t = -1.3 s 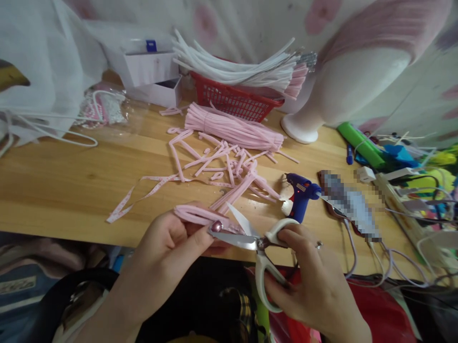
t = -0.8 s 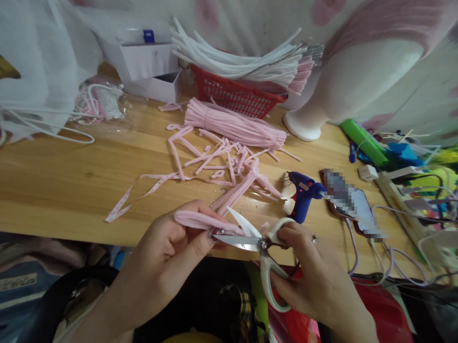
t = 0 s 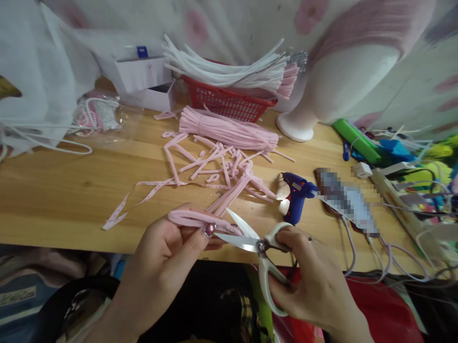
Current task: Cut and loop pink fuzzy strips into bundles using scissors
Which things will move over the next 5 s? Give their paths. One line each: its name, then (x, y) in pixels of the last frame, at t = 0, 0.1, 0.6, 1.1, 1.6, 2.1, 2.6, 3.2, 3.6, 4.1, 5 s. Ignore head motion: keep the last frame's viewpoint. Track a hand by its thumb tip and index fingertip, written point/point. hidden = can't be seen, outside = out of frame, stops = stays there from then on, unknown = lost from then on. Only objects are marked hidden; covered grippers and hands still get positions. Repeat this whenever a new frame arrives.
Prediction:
white-handled scissors: (261, 246) (261, 246) (260, 247) (260, 247) (272, 222) (266, 223) (261, 234) (252, 254) (282, 254) (260, 263) (263, 271)
looped pink fuzzy bundle with tail: (203, 221) (204, 223) (206, 225) (206, 226) (208, 222) (203, 229) (202, 232) (220, 245) (212, 239) (211, 251) (216, 249)
left hand: (215, 219)/(226, 226) (217, 223)/(224, 225) (220, 228)/(225, 227) (219, 227)/(227, 231) (210, 220)/(213, 221) (199, 222)/(201, 224) (204, 227)/(204, 226) (244, 255)/(233, 243) (232, 240)/(214, 240) (236, 253)/(219, 249) (245, 255)/(224, 248)
right hand: (273, 260)/(272, 250) (273, 258)/(270, 248) (270, 255)/(268, 249) (268, 253)/(267, 252) (270, 234)/(278, 235) (274, 238)/(271, 229) unknown

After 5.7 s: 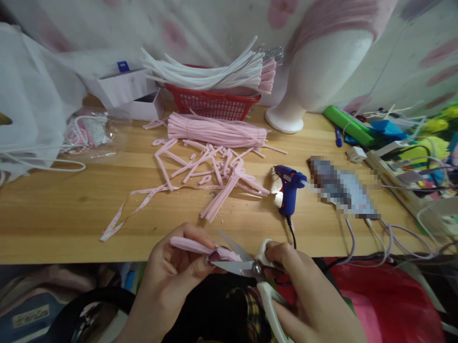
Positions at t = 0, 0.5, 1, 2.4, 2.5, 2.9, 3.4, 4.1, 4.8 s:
white-handled scissors: (257, 269) (260, 271) (258, 264) (271, 221) (265, 228) (256, 228) stops
looped pink fuzzy bundle with tail: (205, 250) (208, 253) (207, 258) (206, 238) (202, 236) (192, 221) (196, 238) (193, 242) (187, 269)
left hand: (231, 257)/(211, 250) (237, 256)/(213, 252) (233, 255)/(217, 260) (225, 234)/(206, 235) (221, 232)/(202, 233) (202, 215)/(186, 215) (208, 232)/(178, 214) (223, 236)/(197, 219) (200, 282)/(199, 238)
right hand: (266, 282)/(266, 275) (268, 285)/(271, 273) (269, 279)/(273, 271) (273, 236)/(278, 235) (271, 239)/(271, 235) (280, 239)/(265, 229) (244, 244)/(223, 241) (243, 246)/(223, 251) (280, 289)/(261, 301)

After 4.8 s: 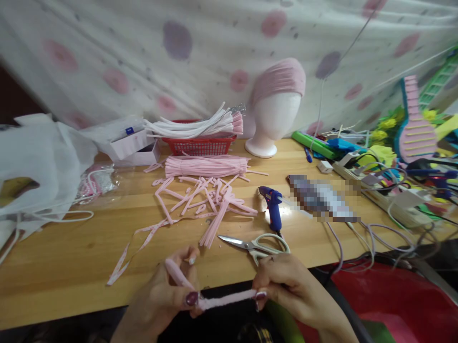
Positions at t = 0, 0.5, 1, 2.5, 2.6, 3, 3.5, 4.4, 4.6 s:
looped pink fuzzy bundle with tail: (190, 289) (163, 238) (185, 269) (193, 263) (195, 260) (188, 238) (192, 249) (209, 239) (214, 237)
left hand: (201, 297)/(199, 262) (170, 235)/(154, 232) (206, 270)/(186, 251) (210, 264)/(194, 251) (210, 263)/(194, 246) (204, 250)/(188, 219) (199, 253)/(187, 220) (229, 254)/(210, 215) (246, 259)/(218, 224)
right hand: (262, 287)/(257, 310) (281, 244)/(275, 267) (207, 269)/(216, 296) (225, 272)/(214, 292) (223, 276)/(218, 299) (226, 282)/(229, 301) (242, 299)/(237, 312) (235, 281)/(214, 264) (226, 262)/(215, 262)

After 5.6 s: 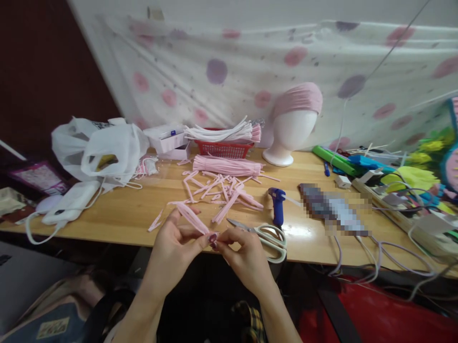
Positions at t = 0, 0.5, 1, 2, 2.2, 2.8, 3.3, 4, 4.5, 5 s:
looped pink fuzzy bundle with tail: (200, 225) (197, 225) (187, 218) (185, 208) (193, 208) (192, 208) (190, 210) (153, 204) (171, 185) hidden
left hand: (217, 231)/(195, 213) (218, 232)/(196, 211) (202, 218)/(187, 205) (197, 208)/(189, 204) (199, 209)/(194, 209) (199, 210)/(197, 214) (195, 211)/(191, 216) (159, 207)/(152, 203) (171, 175)/(170, 174) (234, 191)/(231, 189)
right hand: (214, 240)/(213, 247) (212, 240)/(217, 249) (215, 243)/(223, 250) (222, 236)/(218, 233) (224, 235)/(219, 241) (213, 229)/(210, 228) (221, 227)/(216, 234) (250, 221)/(248, 238) unknown

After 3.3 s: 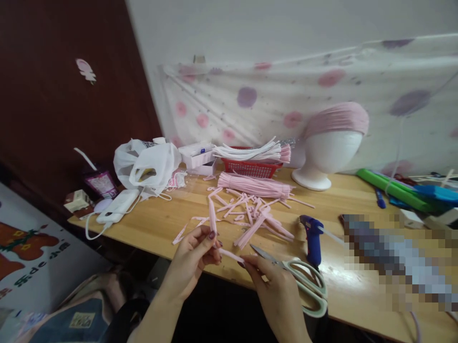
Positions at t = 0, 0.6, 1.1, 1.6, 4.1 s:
looped pink fuzzy bundle with tail: (214, 231) (182, 219) (199, 201) hidden (208, 211)
bunch of looped pink fuzzy strips: (252, 230) (252, 230) (252, 230) (252, 230) (240, 211)
left hand: (221, 234)/(215, 237) (185, 222)/(180, 218) (198, 191)/(197, 190) (259, 215)/(256, 211) (209, 176)/(201, 169)
right hand: (246, 256)/(239, 262) (279, 254)/(276, 275) unknown

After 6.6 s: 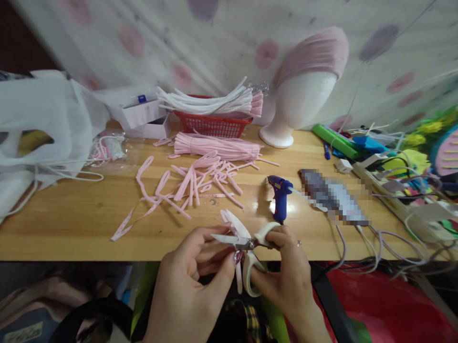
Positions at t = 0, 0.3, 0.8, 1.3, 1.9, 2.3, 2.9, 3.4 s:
white-handled scissors: (251, 244) (251, 247) (262, 227) (250, 241) (239, 241) (239, 241) (250, 239) (242, 218)
looped pink fuzzy bundle with tail: (235, 235) (235, 236) (225, 220) (208, 212) (213, 216) (213, 214) (209, 212) (166, 209)
left hand: (239, 253)/(234, 235) (240, 253)/(238, 240) (224, 236)/(217, 217) (207, 238)/(207, 207) (215, 244)/(204, 205) (215, 244)/(203, 203) (213, 239)/(186, 195) (165, 218)/(161, 211)
right hand: (252, 249)/(260, 242) (253, 251)/(261, 251) (253, 232)/(265, 239) (245, 254)/(257, 246) (241, 255)/(246, 244) (240, 256)/(246, 246) (240, 244)/(255, 253) (252, 227)/(249, 223)

